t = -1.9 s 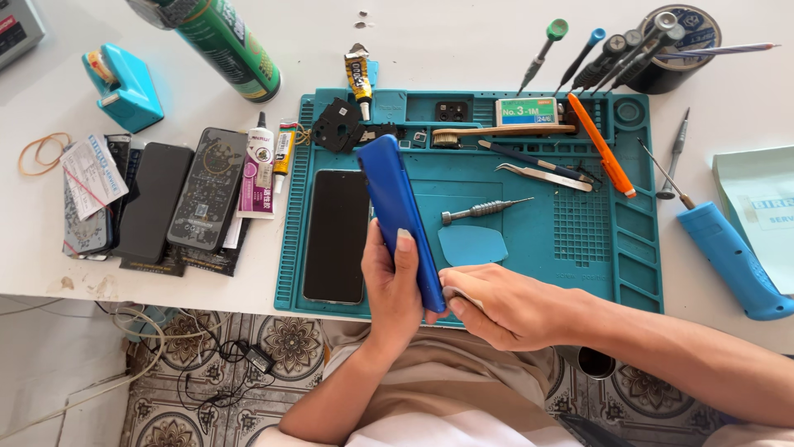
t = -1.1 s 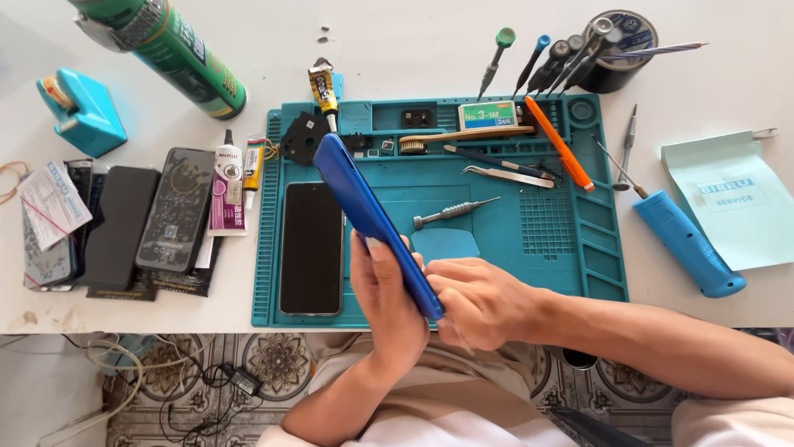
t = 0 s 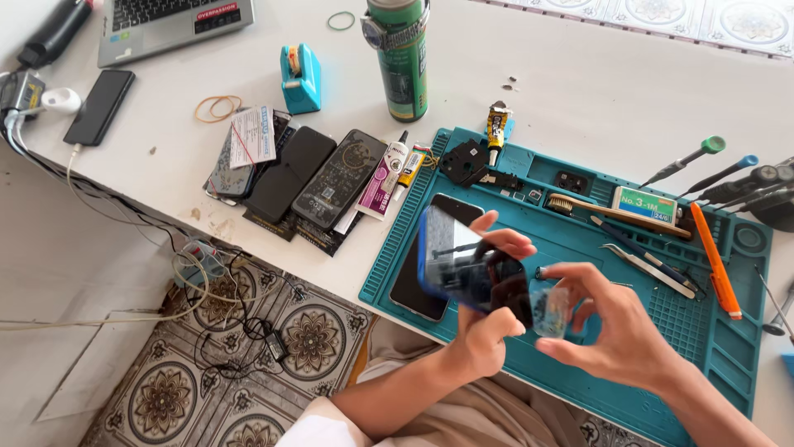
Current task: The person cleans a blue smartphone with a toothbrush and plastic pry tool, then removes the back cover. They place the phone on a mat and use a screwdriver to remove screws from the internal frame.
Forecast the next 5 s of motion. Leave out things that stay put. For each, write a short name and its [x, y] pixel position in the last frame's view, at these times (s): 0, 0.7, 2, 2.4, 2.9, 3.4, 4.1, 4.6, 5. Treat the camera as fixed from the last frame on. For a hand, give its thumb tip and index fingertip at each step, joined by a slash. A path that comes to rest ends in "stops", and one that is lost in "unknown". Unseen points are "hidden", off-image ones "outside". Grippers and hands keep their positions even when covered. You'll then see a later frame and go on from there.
smartphone body: [475, 267] [453, 320] [460, 296] [476, 290] [501, 335] [554, 352] [540, 296] [531, 297] [530, 298]
blue phone back cover: hidden hidden hidden hidden [501, 335] [554, 352] [540, 296] [531, 297] [530, 298]
clear plastic pry pick: [550, 310] hidden [528, 302] [537, 297] [585, 293] [577, 278] [618, 292] [607, 286] [604, 286]
left hand: [511, 319]/[492, 215] [438, 336]/[492, 269] [446, 296]/[506, 262] [489, 292]/[517, 247] [546, 318]/[544, 280] [569, 357]/[538, 269] [544, 327]/[540, 296] [529, 311]/[535, 292] [530, 310]/[534, 297]
right hand: [543, 336]/[543, 281] [525, 315]/[529, 330] [533, 321]/[537, 315] [550, 317]/[547, 300] [569, 313]/[577, 261] [571, 280]/[563, 260] [629, 294]/[630, 258] [610, 286]/[596, 285] [604, 291]/[585, 298]

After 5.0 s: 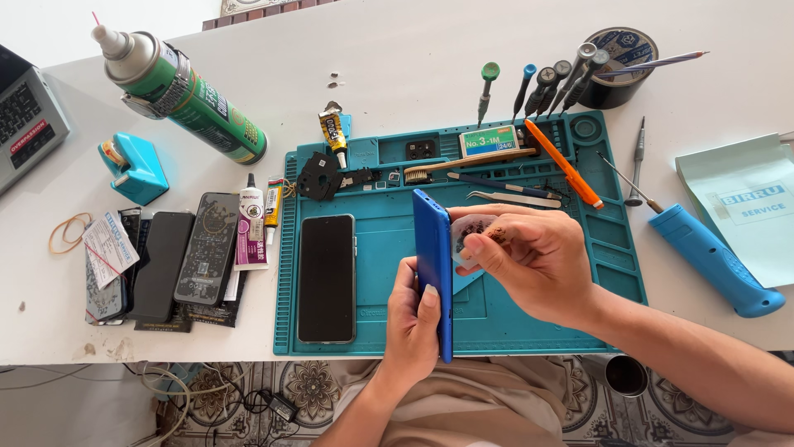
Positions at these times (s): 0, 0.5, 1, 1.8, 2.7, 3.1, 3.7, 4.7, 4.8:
smartphone body: [433, 272] [448, 269] [460, 266] [455, 274] [426, 266] [416, 267] [415, 270] [395, 266] [397, 265]
blue phone back cover: [433, 272] [448, 269] [460, 266] [455, 274] [425, 266] [414, 267] [413, 270] [393, 266] [394, 266]
clear plastic pry pick: [474, 237] [486, 230] [507, 236] [503, 246] [459, 273] [447, 284] [449, 288] [437, 315] [439, 315]
left hand: [432, 286]/[442, 267] [447, 280]/[447, 266] [458, 285]/[455, 267] [451, 288]/[457, 271] [419, 277]/[439, 268] [400, 275]/[430, 274] [400, 282]/[431, 275] [383, 277]/[418, 269] [385, 277]/[420, 268]
right hand: [474, 243]/[466, 255] [487, 240]/[496, 255] [496, 238]/[497, 257] [487, 252]/[484, 272] [447, 285]/[461, 301] [437, 298]/[452, 310] [437, 300]/[452, 321] [430, 327]/[446, 332] [430, 327]/[449, 332]

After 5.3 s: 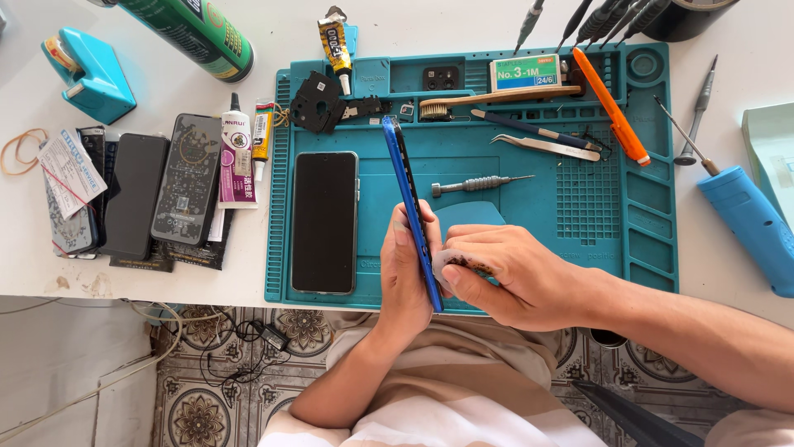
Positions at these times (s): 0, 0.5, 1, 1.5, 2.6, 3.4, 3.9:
clear plastic pry pick: [453, 263] [443, 277] [472, 246] [461, 256] [457, 287] [456, 281] [466, 279]
left hand: [396, 230]/[433, 221] [390, 225]/[424, 214] [408, 235]/[438, 220] [402, 228]/[437, 222] [383, 219]/[419, 210] [389, 221]/[423, 214] [398, 212]/[426, 222]
right hand: [444, 278]/[451, 280] [435, 290]/[451, 287] [457, 254]/[465, 267] [449, 271]/[456, 272] [445, 301]/[459, 296] [449, 296]/[464, 291] [450, 287]/[467, 283]

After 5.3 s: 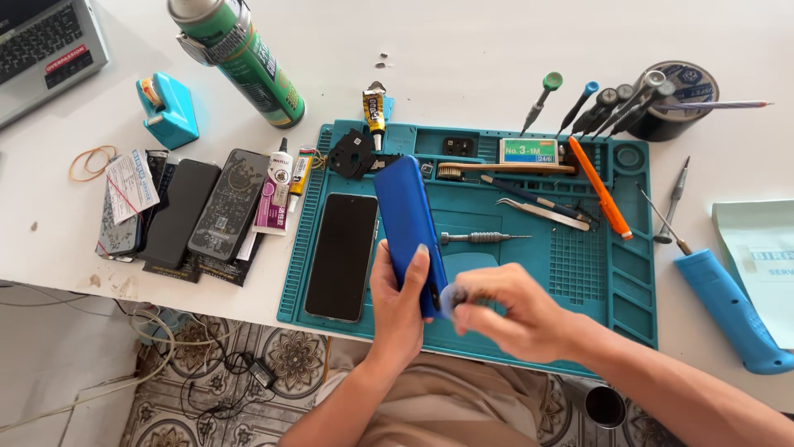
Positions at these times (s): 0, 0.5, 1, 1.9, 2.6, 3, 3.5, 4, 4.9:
smartphone body: [411, 235] [425, 247] [483, 268] [490, 293] [466, 279] [439, 273] [402, 286] [383, 289] [377, 312]
blue phone back cover: [411, 235] [426, 247] [485, 268] [524, 291] [494, 290] [488, 293] [488, 292] [514, 264] [440, 224]
clear plastic pry pick: [454, 298] [484, 238] stops
left hand: [418, 252]/[417, 256] [435, 263]/[423, 254] [478, 300]/[464, 279] [489, 331]/[474, 245] [454, 315]/[455, 240] [419, 293]/[440, 234] [434, 306]/[414, 240] [409, 308]/[387, 241] [415, 330]/[380, 271]
right hand: [457, 313]/[469, 322] [481, 255]/[495, 239] [493, 265]/[512, 191] [490, 316]/[524, 243] [487, 324]/[507, 238] [490, 313]/[504, 227] [491, 311]/[506, 225] [534, 275]/[541, 201] [475, 266]/[470, 245]

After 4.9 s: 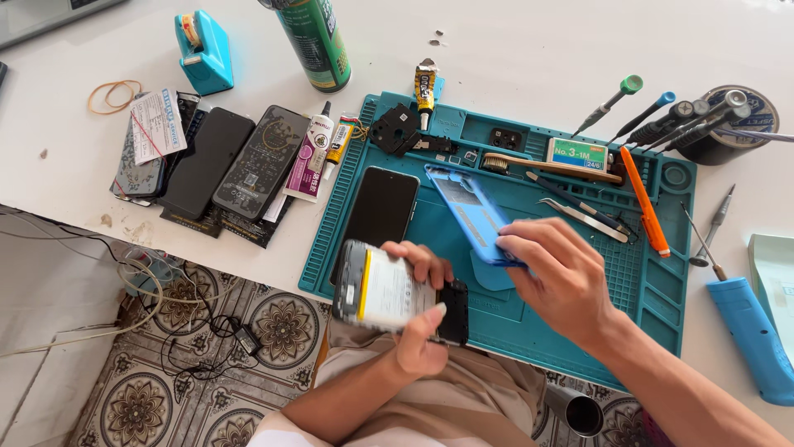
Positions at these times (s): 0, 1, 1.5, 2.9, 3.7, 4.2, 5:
smartphone body: [399, 294] [424, 392] [440, 374] [447, 373] [445, 367] [445, 303] [499, 286]
blue phone back cover: [474, 215] [403, 219] [408, 223] [373, 237] stops
left hand: [436, 317]/[408, 253] [481, 417]/[428, 357] [490, 405]/[441, 341] [491, 404]/[444, 327] [484, 387]/[438, 307] [508, 335]/[430, 260] [379, 391]/[488, 241]
right hand: [501, 262]/[503, 240] [452, 300]/[431, 253] [468, 327]/[414, 284] [464, 330]/[415, 275] [466, 310]/[430, 260] [515, 296]/[508, 262] [539, 272]/[511, 215]

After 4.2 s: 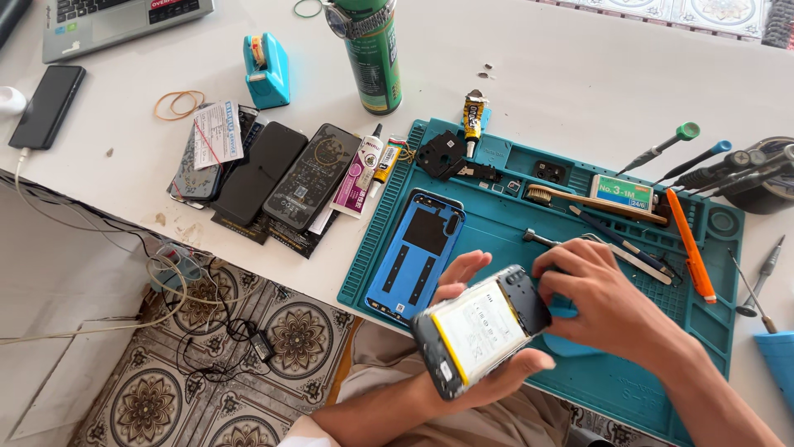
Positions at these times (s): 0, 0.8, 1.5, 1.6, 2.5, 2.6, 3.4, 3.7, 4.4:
smartphone body: [481, 329] [535, 317] [504, 281] [502, 281] [486, 297] [486, 298] [517, 301] [535, 315] [543, 304]
clear plastic pry pick: [569, 278] [569, 278] [569, 278] [569, 278] [569, 278] [569, 278] [647, 263] hidden hidden
silver precision screwdriver: [541, 238] [541, 238] [541, 238] [571, 246] [574, 274] [573, 275] [706, 232] [587, 262] [559, 281]
light blue plastic pry card: [571, 335] [571, 335] [571, 335] [571, 335] [571, 335] [572, 332] [658, 234] [650, 247] [650, 247]
left hand: [544, 368]/[469, 285] [416, 412]/[528, 270] [464, 280]/[510, 238] [459, 277]/[507, 236] [429, 256]/[504, 251] [431, 254]/[504, 250] [495, 321]/[474, 232] [530, 360]/[500, 253] [522, 323]/[526, 260]
right hand: [546, 328]/[541, 293] [573, 306]/[550, 246] [568, 272]/[563, 243] [564, 265]/[566, 237] [571, 358]/[558, 252] [567, 354]/[559, 256] [653, 253]/[688, 231] [569, 355]/[572, 259] [561, 343]/[573, 284]

